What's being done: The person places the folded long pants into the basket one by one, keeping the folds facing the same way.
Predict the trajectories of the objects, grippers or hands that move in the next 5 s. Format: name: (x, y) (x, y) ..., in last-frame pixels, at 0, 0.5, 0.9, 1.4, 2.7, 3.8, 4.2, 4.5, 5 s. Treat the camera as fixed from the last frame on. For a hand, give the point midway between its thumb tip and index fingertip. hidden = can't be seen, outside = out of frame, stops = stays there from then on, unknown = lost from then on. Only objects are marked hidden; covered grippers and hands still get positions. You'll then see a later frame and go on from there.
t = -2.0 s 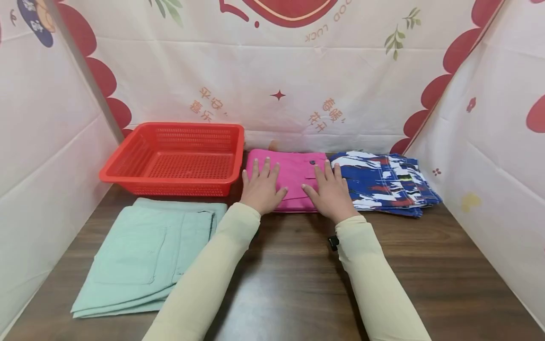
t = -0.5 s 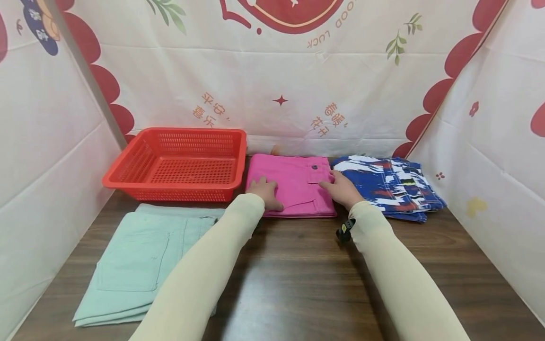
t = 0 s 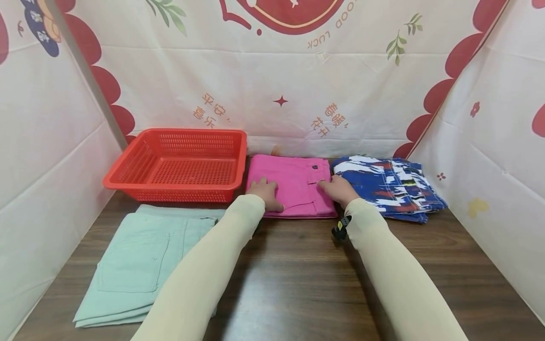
left hand: (289, 198) (289, 199) (289, 199) (288, 199) (263, 184) (269, 199) stops
right hand: (334, 180) (334, 183) (330, 186) (331, 189) stops

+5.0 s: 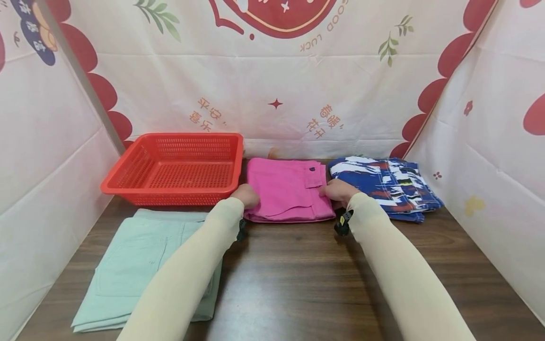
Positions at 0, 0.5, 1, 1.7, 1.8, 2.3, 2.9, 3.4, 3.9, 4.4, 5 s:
folded pink pants: (288, 189) (289, 189) (291, 189) (294, 186) (294, 184) (294, 174) (290, 166) (285, 162) (283, 159) (276, 155) (266, 152)
left hand: (264, 201) (263, 200) (272, 196) (277, 184) (277, 182) (272, 170) (263, 168) (256, 165) (252, 164) (245, 162) (234, 161)
right hand: (329, 192) (330, 191) (330, 186) (332, 181) (332, 181) (333, 175) (333, 165) (331, 160) (330, 157) (325, 153) (315, 152)

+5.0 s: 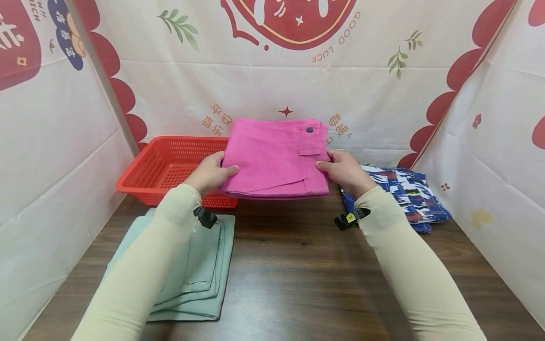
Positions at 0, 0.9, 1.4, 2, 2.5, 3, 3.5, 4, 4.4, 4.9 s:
folded pink pants: (276, 157) (261, 153) (253, 151) (245, 150) (238, 147) (229, 147) (222, 147) (213, 146) (210, 145) (207, 146)
left hand: (245, 165) (229, 161) (222, 160) (215, 159) (206, 155) (199, 154) (191, 155) (182, 153) (176, 150) (173, 152)
right hand: (324, 159) (309, 154) (302, 152) (294, 152) (285, 151) (277, 151) (271, 150) (264, 151) (260, 151) (257, 152)

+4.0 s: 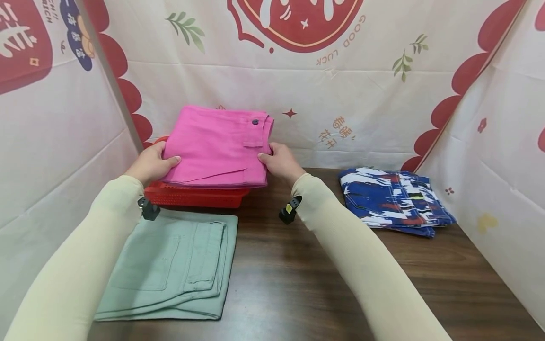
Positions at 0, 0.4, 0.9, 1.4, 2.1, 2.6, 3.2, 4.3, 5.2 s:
folded pink pants: (218, 147) (215, 146) (211, 147) (206, 146) (199, 148) (195, 148) (196, 152) (199, 161) (197, 167)
left hand: (187, 153) (181, 150) (178, 152) (173, 152) (166, 153) (163, 156) (164, 159) (171, 166) (172, 173)
right hand: (268, 153) (263, 152) (261, 153) (255, 153) (248, 154) (243, 157) (242, 160) (241, 165) (238, 165)

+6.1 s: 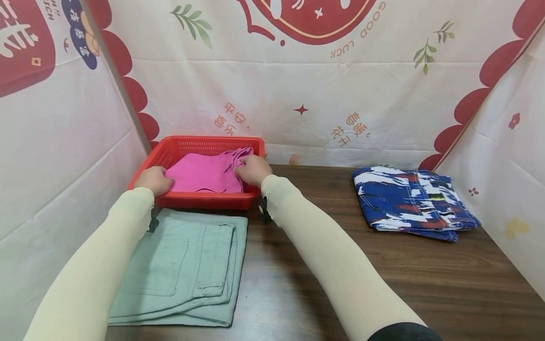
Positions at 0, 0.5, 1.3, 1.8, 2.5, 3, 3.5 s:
folded pink pants: (207, 174) (207, 174) (212, 174) (213, 174) (221, 182) (218, 175) (216, 174)
left hand: (181, 180) (184, 172) (210, 183) (213, 186) (249, 174) (252, 184) (257, 161)
right hand: (245, 171) (247, 171) (250, 172) (251, 170) (264, 162) stops

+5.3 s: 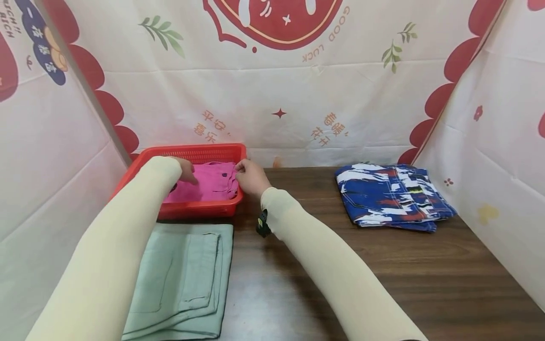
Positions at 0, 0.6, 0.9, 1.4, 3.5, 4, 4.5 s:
left hand: (205, 179) (196, 182) (189, 184) (192, 187) (198, 176) (195, 177) (195, 173)

